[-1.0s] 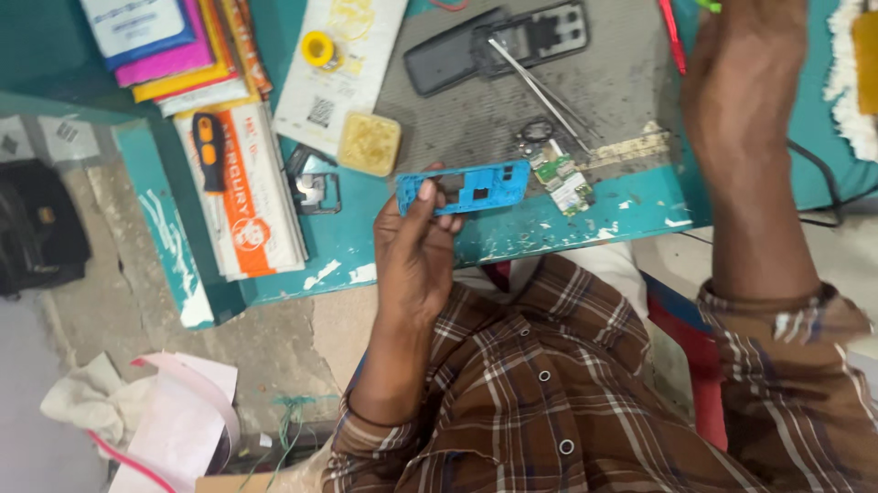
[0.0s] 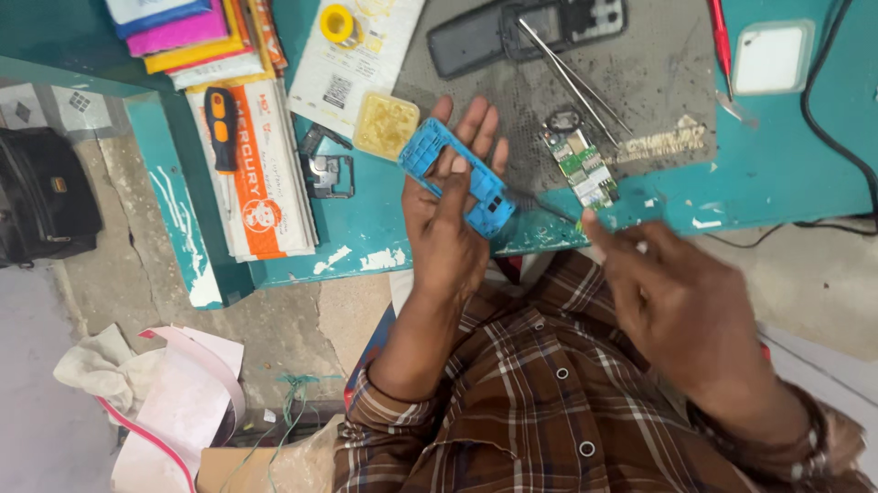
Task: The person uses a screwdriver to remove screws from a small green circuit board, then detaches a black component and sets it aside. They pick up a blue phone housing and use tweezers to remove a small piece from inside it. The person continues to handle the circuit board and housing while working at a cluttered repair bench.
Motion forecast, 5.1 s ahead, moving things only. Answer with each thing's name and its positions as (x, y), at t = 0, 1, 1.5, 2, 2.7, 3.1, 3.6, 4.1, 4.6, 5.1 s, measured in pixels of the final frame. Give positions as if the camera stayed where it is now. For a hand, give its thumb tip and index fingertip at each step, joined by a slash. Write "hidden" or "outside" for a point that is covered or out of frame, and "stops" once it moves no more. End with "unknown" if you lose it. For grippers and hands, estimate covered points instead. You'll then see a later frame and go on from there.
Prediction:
blue phone housing: (457, 177) (520, 224) (516, 235) (485, 201) (428, 201) (431, 217) (441, 231) (431, 217) (490, 260) (535, 310)
green and black toothbrush: (582, 227) (638, 155) (575, 217) (525, 231) (578, 259) (572, 260) (571, 264) (692, 200) (715, 71) (715, 71)
metal tweezers: (571, 78) (571, 78) (571, 78) (571, 78) (571, 78) (571, 78) (571, 78) (571, 78) (571, 78) (592, 46)
left hand: (464, 160)/(446, 101) (532, 203)/(546, 149) (437, 188)/(544, 153) (397, 205)/(487, 108) (313, 206)/(398, 146) (312, 234)/(398, 169) (327, 260)/(436, 207) (314, 244)/(416, 196) (343, 267)/(464, 230) (481, 274)/(534, 271)
right hand: (609, 256)/(579, 212) (632, 154)/(638, 147) (588, 232)/(588, 209) (545, 258)/(534, 222) (595, 284)/(575, 248) (598, 295)/(577, 261) (588, 290)/(574, 251) (696, 236)/(693, 199) (624, 110)/(625, 88) (635, 81)/(621, 43)

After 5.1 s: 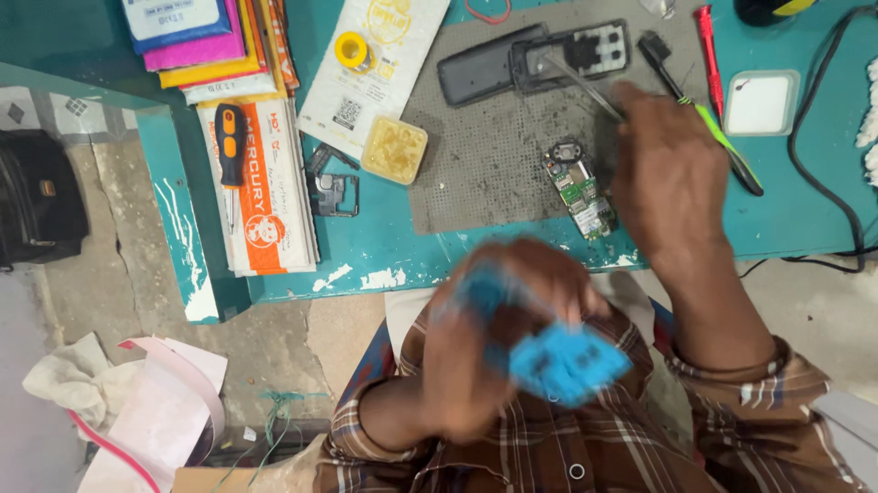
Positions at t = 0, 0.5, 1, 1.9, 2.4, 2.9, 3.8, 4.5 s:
blue phone housing: (542, 338) (547, 291) (590, 295) (583, 299) (587, 300) (587, 296) stops
metal tweezers: (593, 90) (767, 199) (756, 290) (750, 296) (740, 273) (717, 262) (754, 301) (740, 306)
left hand: (492, 303)/(540, 300) (560, 260)/(565, 227) (600, 282)/(611, 250) (591, 274)/(618, 261) (592, 274)/(613, 259) (589, 274)/(608, 255) (590, 270)/(600, 261) (593, 279)/(602, 262)
right hand: (631, 123)/(619, 88) (741, 209)/(764, 179) (733, 293)/(750, 263) (670, 275)/(730, 264) (677, 276)/(716, 254) (682, 265)/(694, 244) (681, 283)/(732, 264) (672, 278)/(729, 267)

